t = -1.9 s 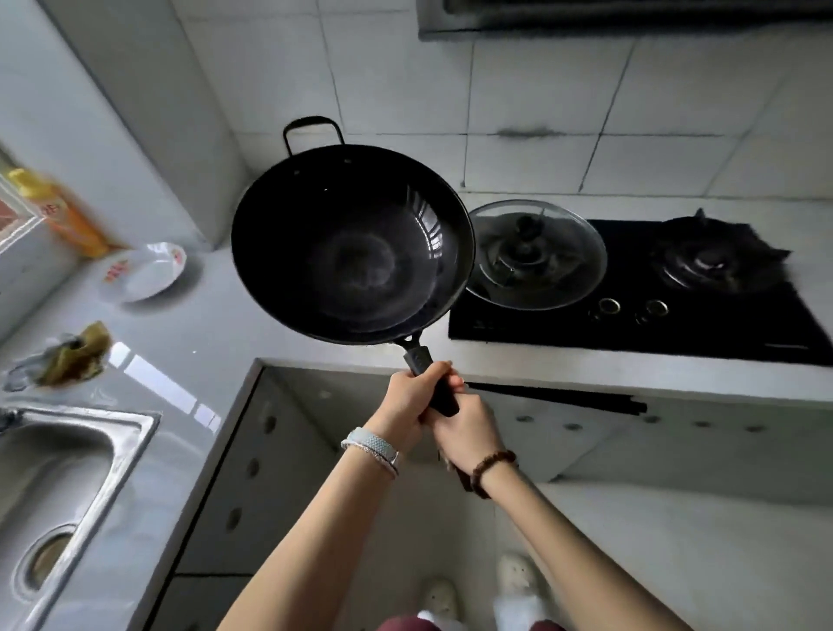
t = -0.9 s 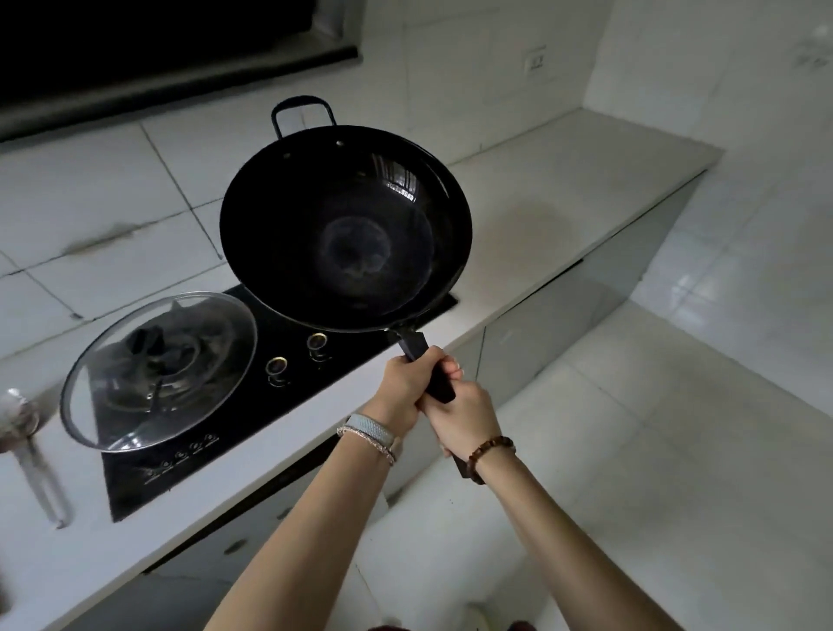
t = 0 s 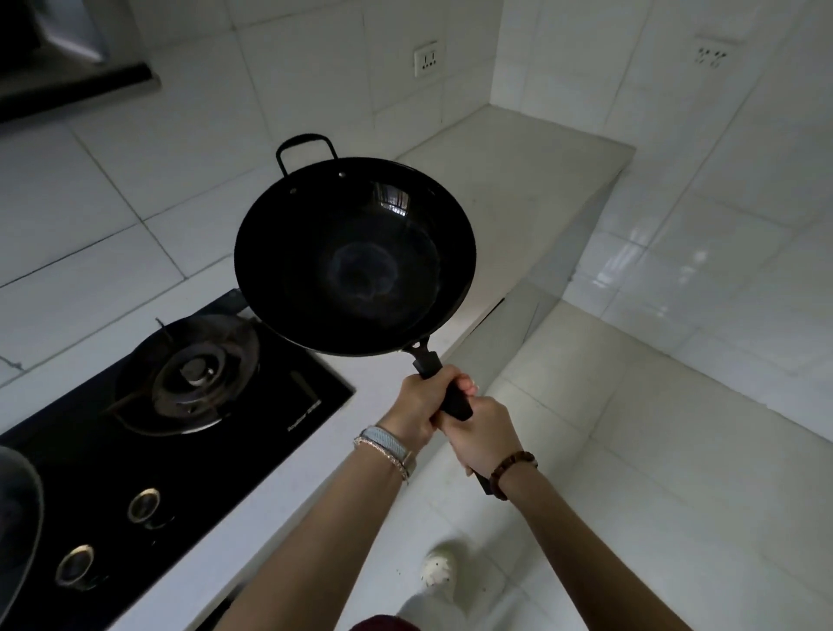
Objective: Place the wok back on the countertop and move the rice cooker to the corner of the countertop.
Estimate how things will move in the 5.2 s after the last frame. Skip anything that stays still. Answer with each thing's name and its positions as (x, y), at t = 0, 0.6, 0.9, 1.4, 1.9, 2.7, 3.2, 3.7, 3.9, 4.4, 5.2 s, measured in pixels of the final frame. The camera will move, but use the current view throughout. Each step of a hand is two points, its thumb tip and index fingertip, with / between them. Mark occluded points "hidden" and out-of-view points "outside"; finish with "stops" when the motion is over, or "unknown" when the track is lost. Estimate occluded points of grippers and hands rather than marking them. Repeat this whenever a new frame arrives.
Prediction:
black wok: (355, 256) (391, 219) (384, 216) (345, 225) (341, 217) (344, 225) (342, 227) (337, 234) (336, 236) (343, 224) (369, 213)
left hand: (463, 377)/(463, 383) (478, 294)/(482, 294) (469, 272)/(473, 270) (428, 265)/(431, 264) (417, 256)/(419, 255) (415, 257)/(427, 264) (423, 261)/(426, 266) (444, 235)/(445, 241) (445, 233)/(446, 240) (431, 235)/(422, 229) (404, 307)/(381, 295)
right hand: (439, 414)/(448, 434) (471, 314)/(474, 326) (468, 290)/(475, 301) (429, 283)/(434, 294) (417, 273)/(420, 281) (419, 285)/(422, 292) (430, 274)/(434, 274) (451, 240)/(455, 234) (452, 238)/(455, 231) (459, 220)/(458, 208) (453, 234)/(434, 213)

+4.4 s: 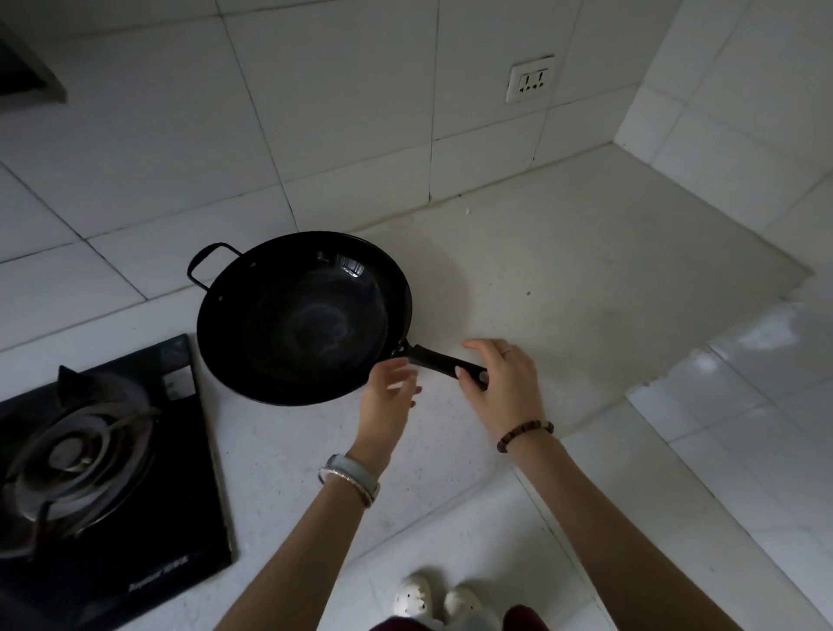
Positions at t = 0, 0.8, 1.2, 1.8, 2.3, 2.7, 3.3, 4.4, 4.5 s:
black wok: (305, 317) (316, 339) (316, 339) hidden hidden hidden hidden hidden hidden
left hand: (412, 377)/(406, 361) (215, 627)/(180, 597) outside unknown
right hand: (461, 369)/(468, 346) (379, 482)/(363, 428) outside unknown

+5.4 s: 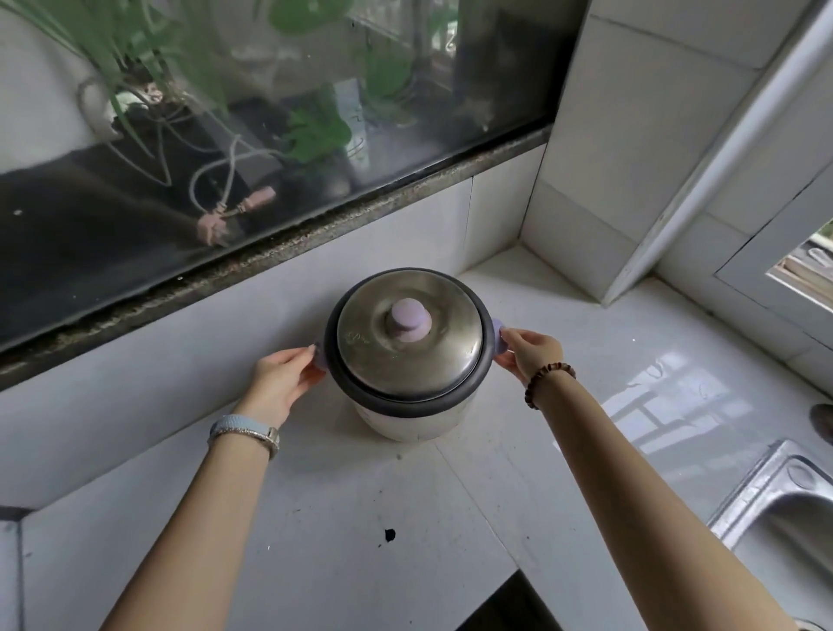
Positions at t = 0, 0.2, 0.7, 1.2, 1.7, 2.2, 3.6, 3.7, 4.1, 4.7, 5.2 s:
white rice cooker with steel lid: (410, 351) (409, 352) (417, 371) (432, 448) outside outside hidden hidden hidden hidden hidden
left hand: (313, 352)/(320, 350) (317, 352)/(322, 352) (317, 363)/(317, 361) (306, 425)/(308, 433) (354, 616)/(362, 600) outside unknown
right hand: (499, 343)/(493, 341) (506, 334)/(500, 336) (521, 361)/(515, 363) (574, 477)/(569, 473) outside unknown

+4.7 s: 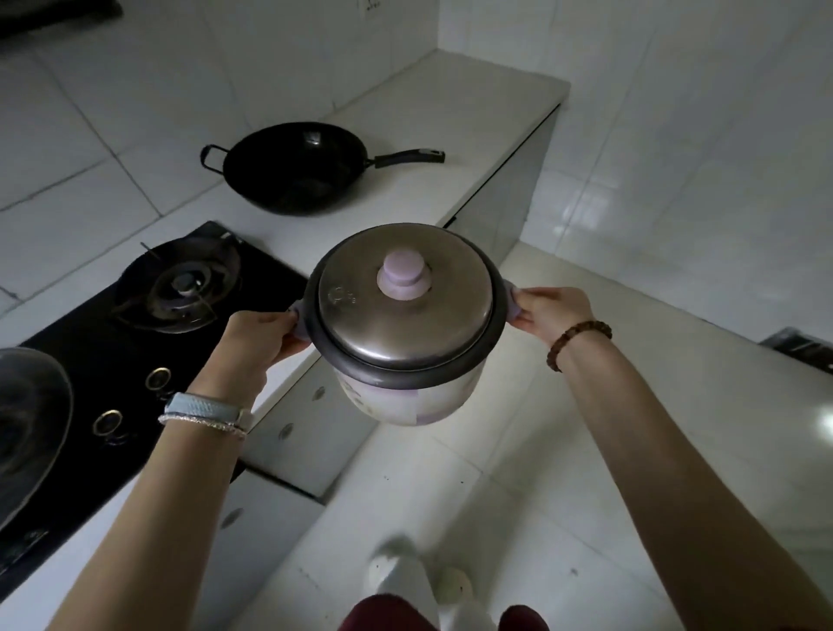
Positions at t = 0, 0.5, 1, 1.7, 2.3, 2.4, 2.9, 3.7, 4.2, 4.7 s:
white rice cooker with steel lid: (406, 321) (480, 227) (529, 164) (559, 105) (520, 72) (512, 65) (478, 44) (432, 43) (428, 48) (427, 53)
left hand: (296, 327)/(308, 326) (394, 210)/(396, 217) (453, 143)/(452, 154) (493, 96)/(486, 110) (468, 72)/(463, 82) (462, 65)/(458, 74) (434, 46)/(430, 56) (399, 49)/(398, 56) (396, 57)/(397, 64) (395, 61)/(396, 68)
right hand: (510, 298)/(511, 302) (573, 217)/(574, 224) (614, 153)/(612, 162) (627, 84)/(625, 93) (574, 49)/(573, 57) (564, 41)/(563, 49) (516, 19)/(515, 27) (456, 19)/(454, 29) (452, 23)/(452, 35) (453, 28)/(451, 38)

